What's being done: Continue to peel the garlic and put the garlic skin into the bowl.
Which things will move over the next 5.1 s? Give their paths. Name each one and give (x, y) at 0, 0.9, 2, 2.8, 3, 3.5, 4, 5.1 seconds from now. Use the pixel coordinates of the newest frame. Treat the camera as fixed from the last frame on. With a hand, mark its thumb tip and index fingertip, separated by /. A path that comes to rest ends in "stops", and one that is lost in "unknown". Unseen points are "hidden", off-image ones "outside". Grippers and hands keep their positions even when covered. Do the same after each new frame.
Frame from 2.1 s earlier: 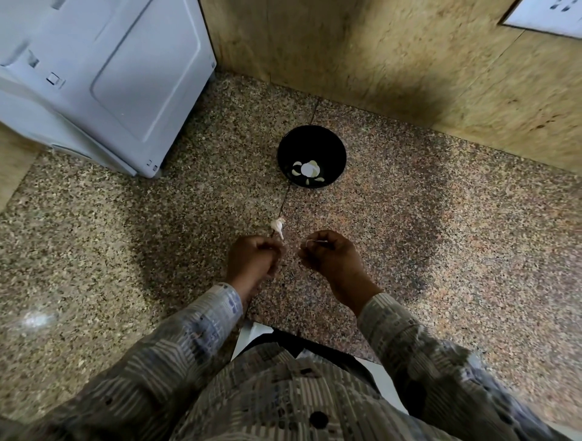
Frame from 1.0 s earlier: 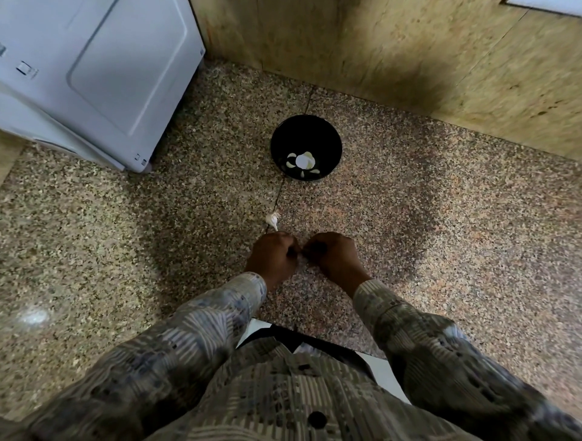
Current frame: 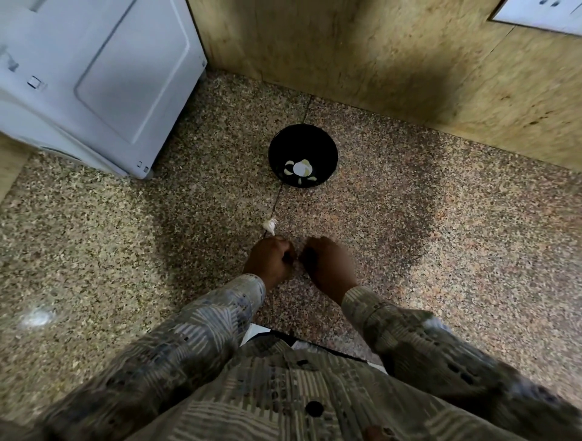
small garlic clove: (298, 257) (308, 251) (413, 266) (441, 271) (455, 272) (453, 280) (437, 280) (320, 229)
papery garlic skin pieces: hidden hidden hidden hidden hidden hidden (462, 296) (343, 202)
left hand: (289, 261)/(291, 260) (301, 252)/(306, 250) (404, 279)/(408, 267) (431, 289)/(445, 278) (453, 290)/(470, 276) (463, 308)/(473, 280) (438, 303)/(444, 267) (315, 238)/(315, 216)
right hand: (303, 251)/(306, 258) (315, 256)/(315, 252) (444, 276)/(438, 272) (471, 283)/(471, 295) (465, 278)/(464, 284) (475, 302)/(471, 295) (477, 315)/(451, 284) (350, 215)/(350, 214)

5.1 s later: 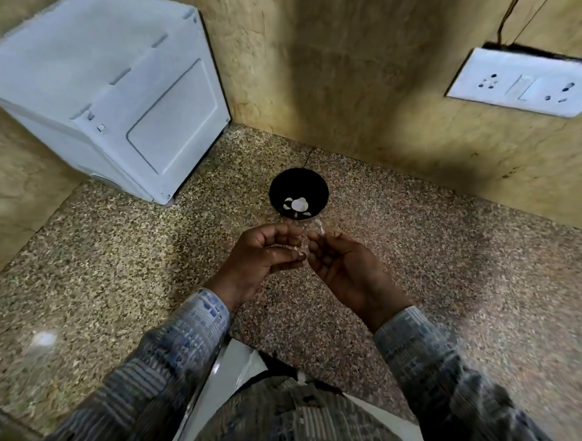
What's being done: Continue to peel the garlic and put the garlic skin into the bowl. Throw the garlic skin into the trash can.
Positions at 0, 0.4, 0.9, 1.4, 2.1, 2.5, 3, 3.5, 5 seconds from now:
papery garlic skin pieces: (319, 227) (319, 265) (301, 267) (254, 280) outside outside hidden hidden hidden
left hand: (294, 256)/(296, 238) (290, 256)/(291, 250) (267, 266)/(272, 260) (234, 295)/(237, 287) outside outside outside outside outside
right hand: (325, 239)/(323, 237) (325, 272)/(325, 268) (304, 275)/(302, 269) (265, 290)/(260, 283) outside outside outside outside outside

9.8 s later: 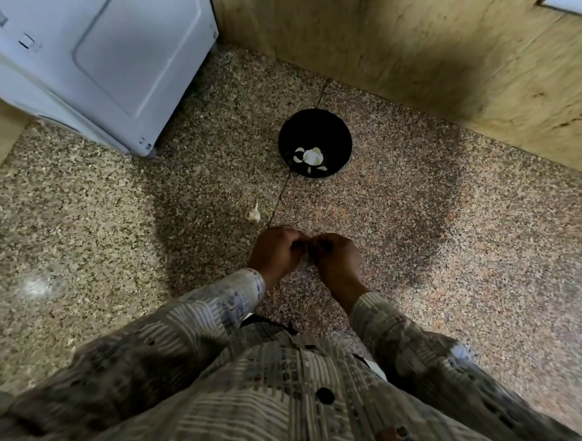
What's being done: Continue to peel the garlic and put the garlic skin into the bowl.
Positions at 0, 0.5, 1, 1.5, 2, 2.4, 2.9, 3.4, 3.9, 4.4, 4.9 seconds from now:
small garlic clove: (309, 244) (309, 244) (310, 246) (316, 242) (350, 255) (372, 283) (383, 299) (387, 318) (383, 304) (401, 312) (366, 274)
left hand: (307, 245)/(309, 241) (302, 247)/(306, 246) (302, 246)/(306, 245) (308, 242)/(311, 240) (342, 261)/(344, 256) (363, 290)/(369, 286) (380, 313)/(391, 311) (392, 329)/(403, 335) (380, 314)/(386, 309) (398, 327)/(400, 318) (357, 286)/(367, 289)
right hand: (316, 244)/(311, 248) (314, 242)/(313, 244) (315, 243)/(316, 244) (321, 244)/(317, 247) (359, 257)/(355, 261) (385, 286)/(383, 291) (397, 302)/(393, 311) (399, 315)/(400, 331) (406, 313)/(397, 313) (425, 321)/(416, 328) (382, 281)/(379, 295)

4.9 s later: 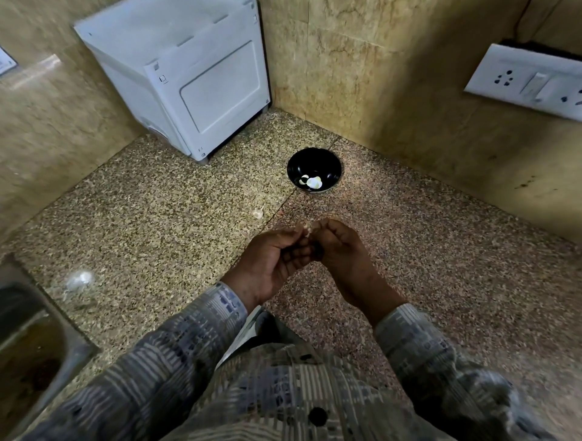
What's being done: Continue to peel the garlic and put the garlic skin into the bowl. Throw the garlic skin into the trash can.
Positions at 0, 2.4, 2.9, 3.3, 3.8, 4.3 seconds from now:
small garlic clove: (307, 228) (284, 203) stops
papery garlic skin pieces: hidden (260, 324) (162, 427) outside hidden hidden
left hand: (299, 236)/(305, 237) (257, 326)/(265, 329) (147, 436)/(160, 430) outside outside outside
right hand: (315, 233)/(311, 241) (242, 348)/(242, 328) (158, 389)/(143, 410) outside outside outside

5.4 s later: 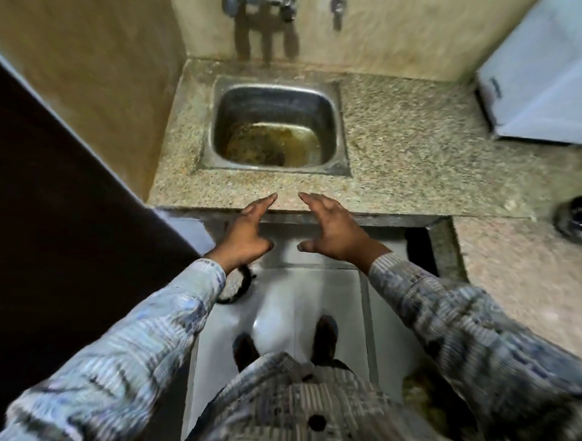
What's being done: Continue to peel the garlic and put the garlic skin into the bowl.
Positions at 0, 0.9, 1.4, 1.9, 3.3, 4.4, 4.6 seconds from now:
partial garlic bulb with stem: (510, 206) (510, 206) (510, 206) (512, 203) (544, 210) (530, 215) (529, 213)
left hand: (267, 245)/(275, 195) (513, 238)/(540, 199) (522, 210)/(516, 195) (518, 207)/(515, 204) (541, 209)/(547, 210) (527, 212)/(537, 219) (530, 212)/(540, 215)
right hand: (298, 249)/(301, 192) (524, 245)/(558, 226) (542, 224)/(547, 218) (537, 222)/(528, 220) (545, 209)/(554, 208) (530, 215)/(540, 213) (524, 215)/(536, 213)

